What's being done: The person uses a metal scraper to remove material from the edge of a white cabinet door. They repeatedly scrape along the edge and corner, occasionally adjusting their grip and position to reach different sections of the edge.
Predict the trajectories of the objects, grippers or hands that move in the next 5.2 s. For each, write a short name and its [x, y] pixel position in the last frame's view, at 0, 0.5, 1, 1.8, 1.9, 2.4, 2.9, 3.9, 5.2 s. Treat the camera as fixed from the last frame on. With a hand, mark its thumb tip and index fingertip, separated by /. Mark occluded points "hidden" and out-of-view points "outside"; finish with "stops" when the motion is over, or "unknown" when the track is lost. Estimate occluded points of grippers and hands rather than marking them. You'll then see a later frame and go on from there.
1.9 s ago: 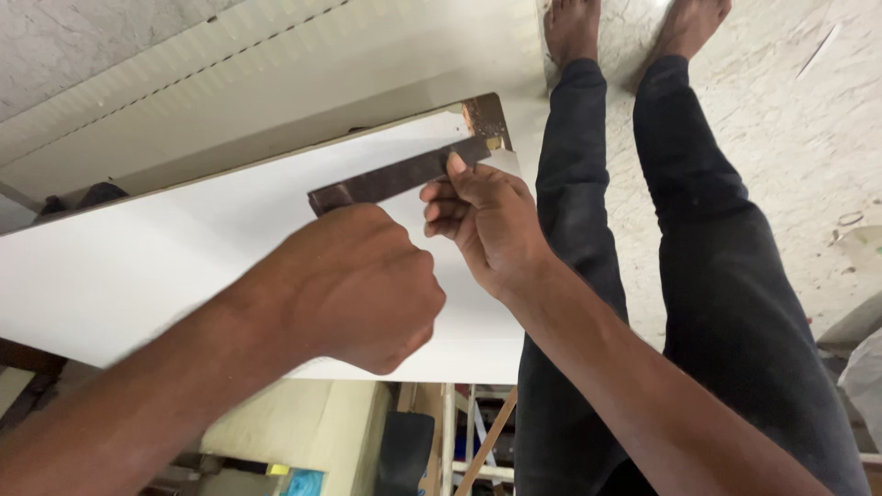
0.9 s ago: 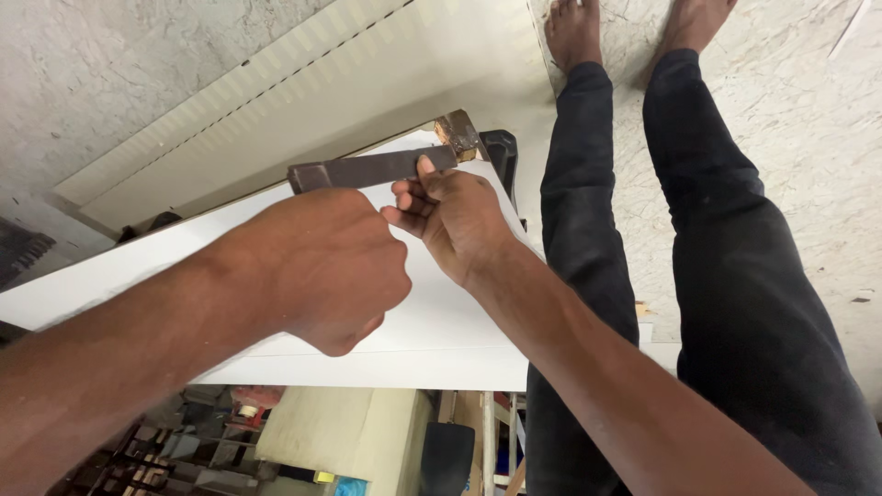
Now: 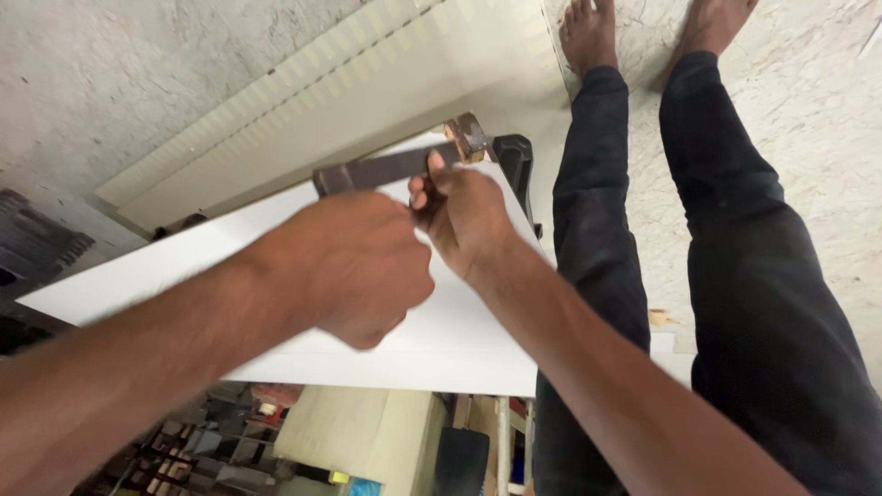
flat metal scraper: [386, 169] [381, 174] [303, 163] [483, 246] [488, 247] [495, 246] [487, 239] [485, 239] [502, 255]
left hand: [373, 303]/[352, 300] [359, 299]/[329, 299] [305, 308]/[269, 327] [509, 299]/[511, 335] [513, 301]/[515, 335] [509, 307]/[517, 338] [506, 302]/[521, 331] [481, 299]/[506, 325] [498, 315]/[517, 336]
right hand: [436, 168]/[426, 167] [436, 167]/[423, 189] [440, 142]/[413, 188] [532, 142]/[517, 169] [532, 136]/[514, 163] [462, 185]/[495, 185] [436, 202]/[469, 195] [436, 189]/[468, 191] [453, 206]/[500, 201]

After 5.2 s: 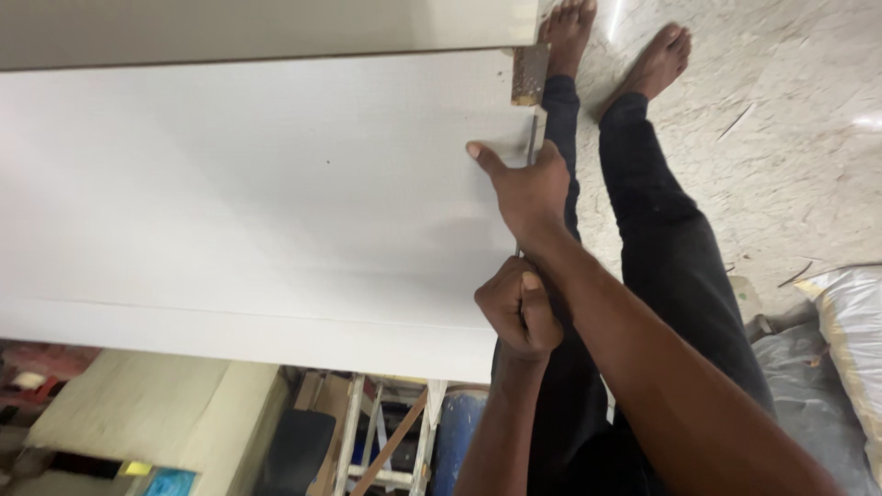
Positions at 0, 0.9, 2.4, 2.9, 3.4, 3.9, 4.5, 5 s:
flat metal scraper: [525, 214] [530, 215] [530, 244] [530, 238] [520, 255] [522, 264] [521, 256] [518, 282]
left hand: [533, 273]/[535, 299] [538, 270]/[552, 306] [538, 297]/[538, 323] [537, 302]/[547, 323] [528, 316]/[537, 333] [529, 317]/[543, 336] [530, 314]/[535, 332] [527, 333]/[534, 348]
right hand: [471, 150]/[511, 161] [472, 149]/[514, 166] [470, 183]/[507, 164] [463, 185]/[505, 184] [465, 200]/[507, 201] [465, 211]/[501, 213] [468, 194]/[510, 200] [473, 221]/[495, 231]

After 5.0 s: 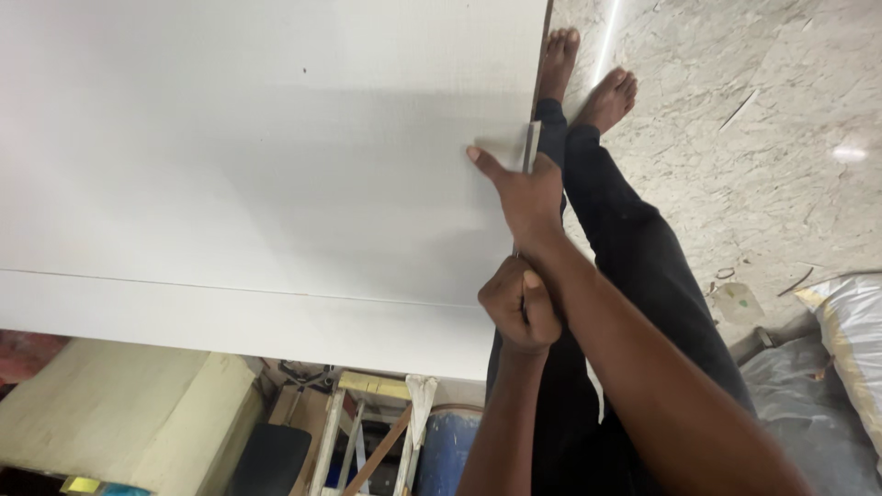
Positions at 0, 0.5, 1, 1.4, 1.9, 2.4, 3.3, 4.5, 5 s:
flat metal scraper: [520, 220] [521, 214] [525, 234] [517, 251] [514, 261] [511, 275] [509, 302] [503, 331] [500, 324]
left hand: [531, 272]/[538, 297] [533, 272]/[539, 303] [530, 280]/[536, 310] [525, 302]/[533, 330] [518, 317]/[526, 336] [520, 332]/[525, 343] [514, 346]/[521, 368] [502, 379]/[509, 387] [502, 376]/[510, 389]
right hand: [470, 150]/[493, 172] [472, 156]/[503, 189] [472, 169]/[503, 196] [469, 192]/[494, 209] [470, 210]/[498, 217] [468, 217]/[539, 191] [467, 251]/[494, 256] [464, 277]/[492, 271] [463, 281]/[492, 283]

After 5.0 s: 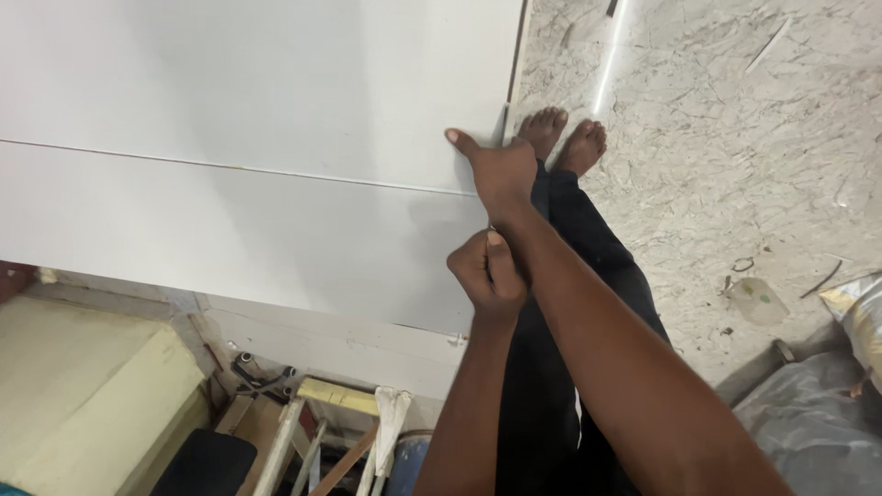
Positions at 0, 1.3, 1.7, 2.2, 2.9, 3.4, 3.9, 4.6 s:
flat metal scraper: [495, 193] [480, 255] [489, 222] [494, 206] [489, 222] [481, 250] [480, 267] [475, 288]
left hand: [495, 238]/[504, 271] [488, 307]/[479, 333] [490, 261]/[490, 288] [492, 241]/[495, 272] [482, 254]/[491, 288] [476, 284]/[488, 308] [476, 302]/[484, 332] [469, 321]/[476, 343]
right hand: [450, 141]/[487, 168] [451, 187]/[513, 180] [449, 167]/[538, 132] [448, 152]/[536, 130] [447, 175]/[481, 190] [443, 191]/[472, 194] [445, 219]/[471, 226] [443, 237]/[472, 240]

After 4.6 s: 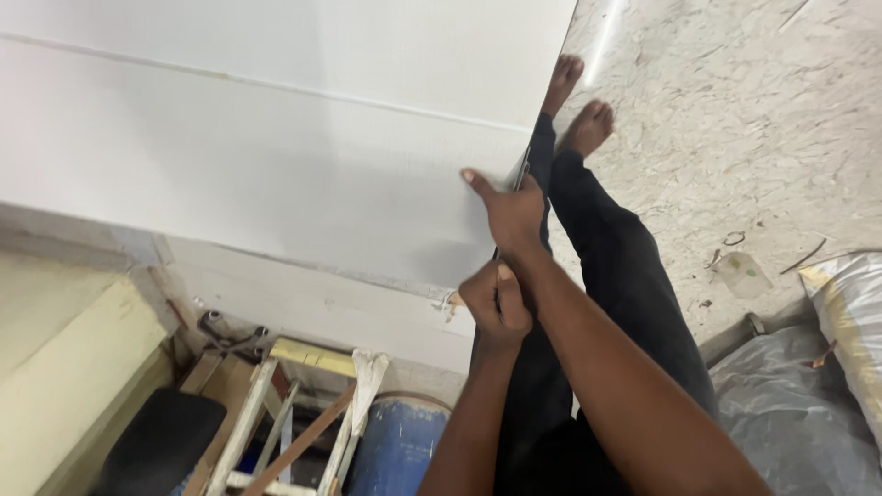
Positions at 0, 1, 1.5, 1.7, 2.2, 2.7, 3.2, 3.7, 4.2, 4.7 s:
flat metal scraper: [504, 231] [511, 230] [508, 236] [504, 245] [501, 238] [499, 260] [497, 256] [494, 267] stops
left hand: [505, 265]/[507, 292] [499, 271]/[502, 302] [508, 282]/[510, 305] [504, 292]/[506, 314] [499, 293]/[501, 312] [498, 304]/[503, 320] [492, 307]/[496, 330] [490, 312]/[495, 334] [491, 318]/[498, 331] [490, 317]/[495, 340]
right hand: [468, 174]/[495, 181] [469, 178]/[492, 176] [467, 181]/[486, 198] [466, 190]/[490, 199] [465, 190]/[485, 202] [460, 198]/[482, 200] [461, 210]/[483, 217] [457, 215]/[481, 223] [460, 214]/[485, 224] [460, 226]/[483, 231]

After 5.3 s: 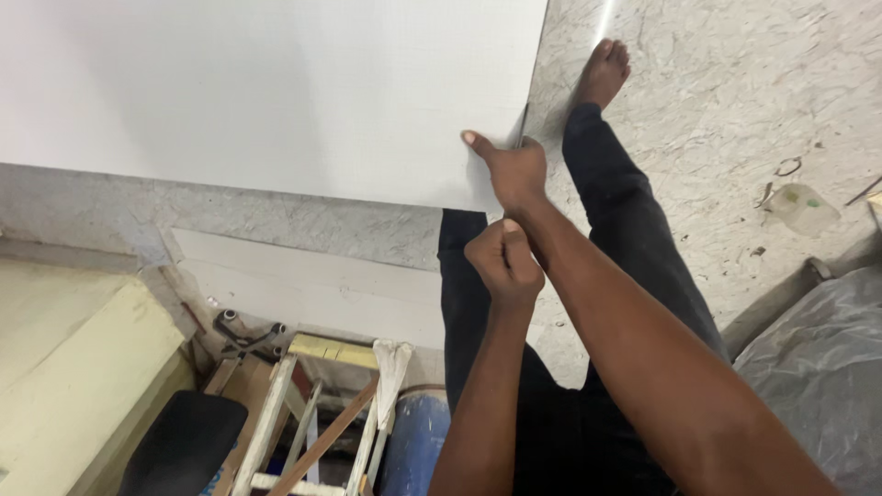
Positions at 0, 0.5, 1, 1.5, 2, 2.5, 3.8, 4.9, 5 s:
flat metal scraper: [513, 187] [508, 213] [503, 226] [507, 248] [504, 236] [481, 273] [472, 212] [453, 208] [450, 214]
left hand: [513, 232]/[521, 264] [513, 249]/[518, 277] [501, 264]/[512, 291] [514, 296]/[508, 315] [508, 268]/[510, 289] [478, 317]/[479, 340] [456, 254]/[428, 267] [449, 250]/[425, 271] [450, 262]/[425, 278]
right hand: [469, 151]/[496, 163] [462, 155]/[488, 158] [465, 183]/[494, 190] [468, 202]/[509, 182] [465, 183]/[495, 193] [517, 210]/[523, 201] [489, 168]/[458, 195] [475, 159]/[445, 180] [474, 159]/[448, 184]

